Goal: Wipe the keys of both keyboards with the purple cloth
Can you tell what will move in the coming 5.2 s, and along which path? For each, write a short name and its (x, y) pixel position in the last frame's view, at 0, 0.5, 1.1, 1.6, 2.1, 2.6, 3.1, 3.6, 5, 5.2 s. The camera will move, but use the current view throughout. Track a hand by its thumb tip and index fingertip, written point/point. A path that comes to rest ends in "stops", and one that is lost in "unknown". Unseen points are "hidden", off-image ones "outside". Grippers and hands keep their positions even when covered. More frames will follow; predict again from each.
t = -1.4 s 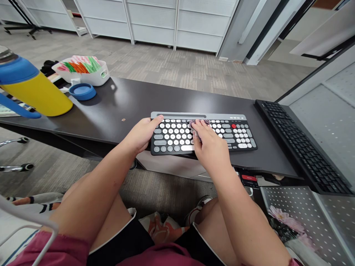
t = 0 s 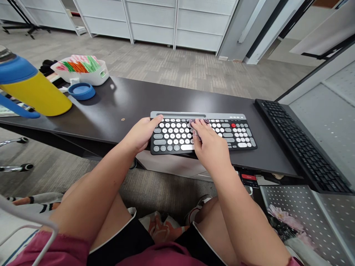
purple striped cloth: (195, 126) (195, 126) (195, 126) (196, 126) (196, 125) (196, 124) (194, 128) (194, 125) (188, 128) (184, 131)
right hand: (197, 135)/(190, 123) (196, 135)/(191, 123) (196, 134)/(191, 123) (196, 134)/(191, 123) (196, 134)/(191, 123) (199, 134)/(191, 123) (195, 136)/(187, 126) (197, 136)/(188, 124) (190, 140)/(180, 130) (189, 142)/(176, 134)

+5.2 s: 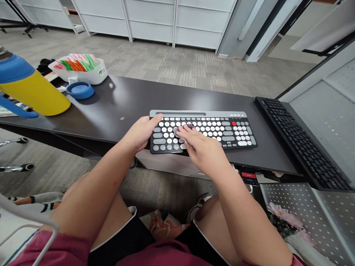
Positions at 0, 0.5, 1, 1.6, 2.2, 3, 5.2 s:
purple striped cloth: (184, 129) (183, 131) (184, 131) (183, 131) (183, 131) (185, 137) (142, 252)
right hand: (188, 141)/(176, 132) (191, 141)/(176, 133) (190, 142)/(176, 134) (189, 142)/(176, 134) (190, 142)/(176, 135) (192, 145)/(178, 140) outside

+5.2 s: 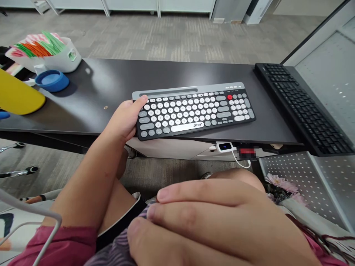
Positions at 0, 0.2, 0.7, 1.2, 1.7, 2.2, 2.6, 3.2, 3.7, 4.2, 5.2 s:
purple striped cloth: (123, 244) (152, 220) (199, 125) (173, 122) (241, 96) (192, 108) (191, 105) (206, 100) (188, 105) (201, 100) (179, 111)
right hand: outside (150, 238)/(121, 229) (209, 117)/(200, 114) (177, 127)/(173, 124) (255, 81)/(246, 79) (189, 111)/(187, 105) (193, 115)/(187, 105) (205, 109)/(200, 98) (193, 113)/(185, 103) (208, 106)/(202, 95) (178, 124)/(167, 113)

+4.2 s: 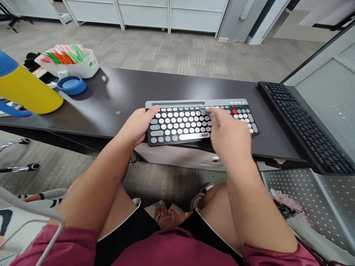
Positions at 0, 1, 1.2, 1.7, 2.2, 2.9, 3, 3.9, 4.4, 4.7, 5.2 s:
purple striped cloth: (210, 112) (189, 120) (189, 119) (188, 119) (188, 118) (187, 119) (186, 120) (161, 138) (201, 119) (222, 110) (191, 118)
right hand: (216, 118)/(211, 108) (187, 133)/(177, 122) (187, 131)/(177, 122) (188, 129)/(178, 121) (187, 130)/(178, 121) (186, 132)/(177, 123) (185, 132)/(177, 124) (166, 148)/(151, 144) unknown

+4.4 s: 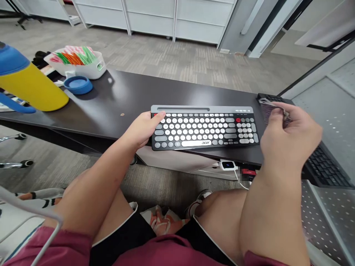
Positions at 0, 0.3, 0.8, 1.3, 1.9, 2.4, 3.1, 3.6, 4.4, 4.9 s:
purple striped cloth: (205, 126) (225, 118) (196, 124) (170, 138) (255, 118) (230, 119) (169, 140) (261, 116) (228, 114) (171, 110)
left hand: (167, 111)/(168, 118) (166, 110)/(167, 119) (166, 110)/(168, 119) (167, 110)/(169, 116) (166, 111)/(168, 117) (166, 111)/(168, 117) (166, 110)/(169, 115) (166, 110)/(168, 116) (166, 109)/(169, 118) (145, 96)/(168, 111)

